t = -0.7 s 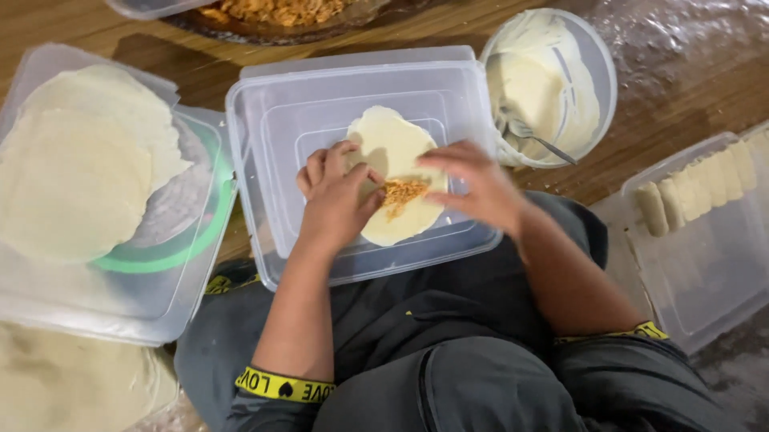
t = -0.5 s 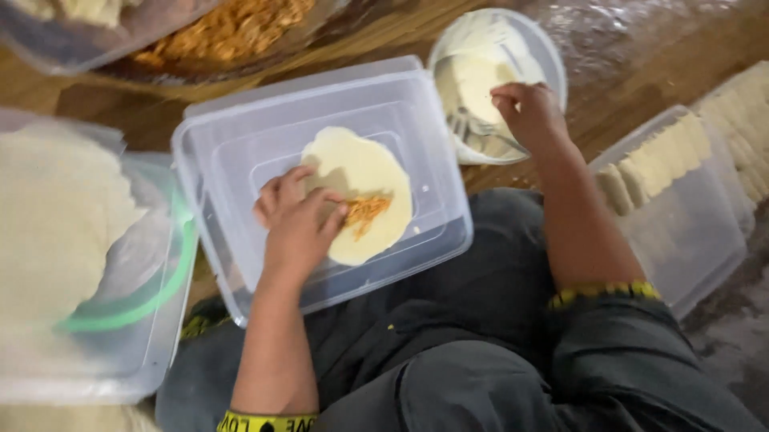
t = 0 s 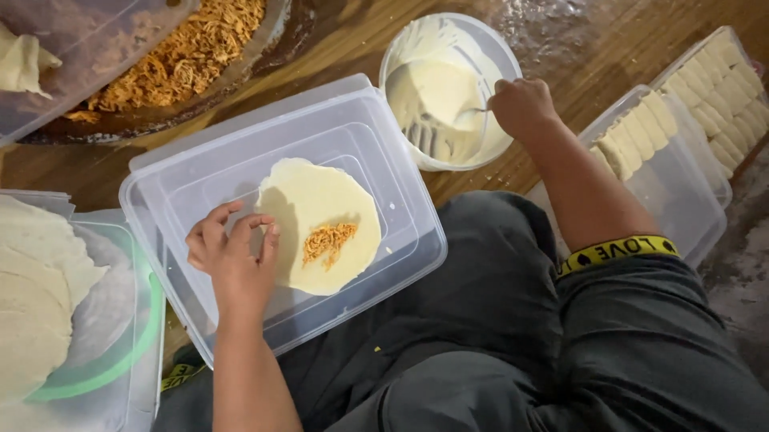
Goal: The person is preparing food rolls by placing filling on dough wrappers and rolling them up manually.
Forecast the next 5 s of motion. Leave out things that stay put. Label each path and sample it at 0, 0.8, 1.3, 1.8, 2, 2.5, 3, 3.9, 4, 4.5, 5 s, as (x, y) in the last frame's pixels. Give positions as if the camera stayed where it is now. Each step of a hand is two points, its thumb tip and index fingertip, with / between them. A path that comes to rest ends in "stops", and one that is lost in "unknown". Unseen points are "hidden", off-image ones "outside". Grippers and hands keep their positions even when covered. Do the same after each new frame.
metal spoon: (478, 109) (451, 155) (389, 187) (454, 131) (463, 136) stops
dough wrapper with filling: (321, 227) (321, 227) (313, 227) (309, 228) (308, 219) (303, 211) (301, 212) (300, 217) (300, 215) (301, 208) (303, 209)
left hand: (271, 227)/(267, 227) (260, 240)/(252, 236) (314, 305)/(301, 297) (313, 296)/(304, 297) (301, 274)/(294, 276) (288, 253)/(283, 253) (274, 281)/(268, 285) (299, 262)/(285, 246) (320, 274)/(304, 244) (318, 262)/(308, 238) (334, 273)/(324, 241)
right hand: (501, 108)/(501, 111) (474, 166)/(473, 158) (415, 212)/(414, 211) (455, 142)/(460, 131) (351, 267)/(352, 235) (307, 264)/(295, 245) (307, 270)/(292, 263) (328, 246)/(323, 248) (326, 250)/(320, 251) (324, 260)/(313, 244) (316, 196)/(317, 191)

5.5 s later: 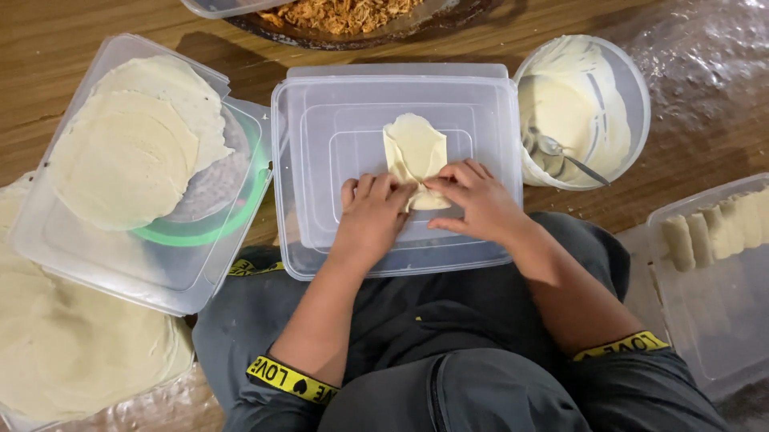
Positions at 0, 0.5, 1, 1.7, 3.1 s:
dough wrapper with filling: (416, 163) (419, 153) (422, 138) (422, 125) (683, 294)
left hand: (406, 219)/(410, 192) (412, 181)/(400, 168) (402, 149)/(407, 139) (393, 127)/(388, 123) (715, 382)/(698, 297)
right hand: (431, 215)/(431, 184) (435, 176)/(435, 163) (438, 138)/(428, 137) (450, 140)/(437, 115) (698, 302)/(677, 263)

